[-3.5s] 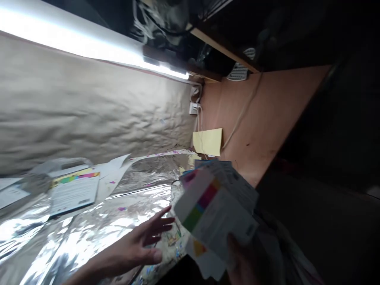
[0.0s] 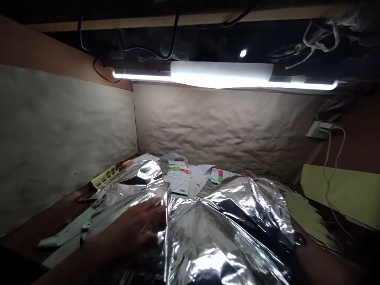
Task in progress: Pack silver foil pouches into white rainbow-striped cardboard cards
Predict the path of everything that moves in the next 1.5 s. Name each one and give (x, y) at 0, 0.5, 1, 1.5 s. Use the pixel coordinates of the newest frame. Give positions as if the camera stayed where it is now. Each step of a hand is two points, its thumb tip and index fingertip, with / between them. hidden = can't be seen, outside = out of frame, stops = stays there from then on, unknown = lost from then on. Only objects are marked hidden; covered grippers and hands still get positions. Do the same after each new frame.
large rounded silver foil sheet: (184, 222) (177, 225) (163, 218) (163, 211)
left hand: (154, 227)/(163, 204) (133, 218)/(141, 202) (169, 269)/(183, 249) (203, 254)/(217, 240)

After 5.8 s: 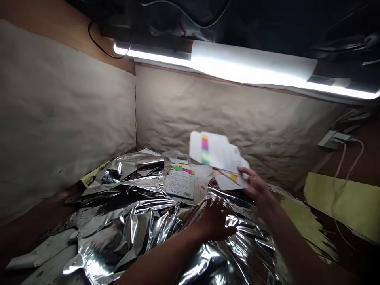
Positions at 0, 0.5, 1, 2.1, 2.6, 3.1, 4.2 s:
stack of white rainbow-striped cards: (218, 157) (186, 176) stops
large rounded silver foil sheet: (160, 234) (161, 216) (161, 216) (161, 216) (159, 220) hidden (157, 213)
left hand: (240, 233)/(233, 209) (237, 229)/(232, 208) (236, 228)/(234, 209) (234, 257)/(240, 232) (187, 214)/(191, 201) unknown
right hand: (238, 167)/(236, 165) (231, 185)/(232, 182) outside outside unknown

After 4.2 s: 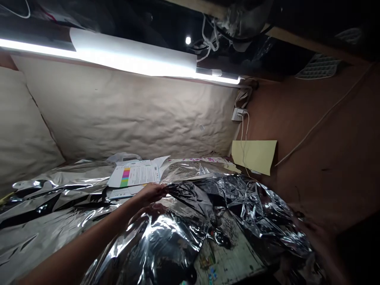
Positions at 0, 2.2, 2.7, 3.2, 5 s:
silver foil pouch: (235, 207) (171, 204) (166, 199) (168, 201) (157, 211)
left hand: (170, 186)/(167, 191) (109, 246)/(101, 261) (109, 248)/(103, 264) (113, 245)/(108, 230) (118, 218)/(122, 223)
right hand: (293, 218)/(299, 228) (196, 167)/(196, 163) (194, 156)/(194, 157) (190, 161)/(190, 158) (135, 258)/(146, 218)

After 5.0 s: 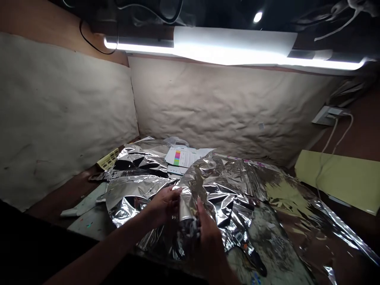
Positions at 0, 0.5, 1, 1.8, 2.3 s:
silver foil pouch: (211, 194) (230, 192) (256, 189) (252, 229) (245, 237)
left hand: (184, 187)/(183, 192) (184, 231)/(190, 210) (208, 208)/(198, 175) (205, 231)/(217, 233) (206, 236)/(223, 235)

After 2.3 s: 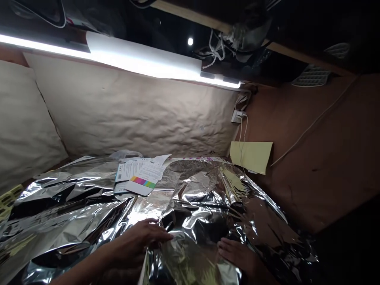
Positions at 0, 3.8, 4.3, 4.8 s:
silver foil pouch: (196, 230) (206, 193) (203, 197) (200, 200)
left hand: (160, 249)/(176, 238) (188, 206)/(191, 208) (182, 212)/(186, 214) (180, 171)/(174, 174)
right hand: (233, 262)/(218, 250) (210, 218)/(206, 198) (214, 213)/(204, 210) (233, 161)/(236, 174)

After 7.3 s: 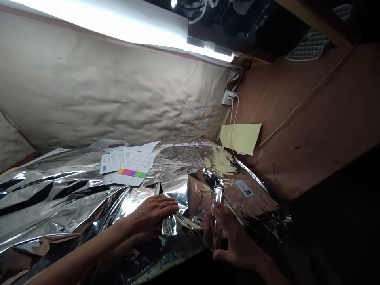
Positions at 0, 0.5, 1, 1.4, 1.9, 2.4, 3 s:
silver foil pouch: (190, 202) (186, 205) (187, 202) (186, 195) (189, 195) (183, 199) (181, 191)
left hand: (171, 215)/(180, 210) (168, 224)/(179, 219) unknown
right hand: (214, 249)/(213, 207) (210, 253)/(194, 215) (208, 222)/(204, 222) (211, 205)/(213, 188) (201, 220)/(193, 210) (201, 199)/(205, 209) (204, 192)/(202, 184)

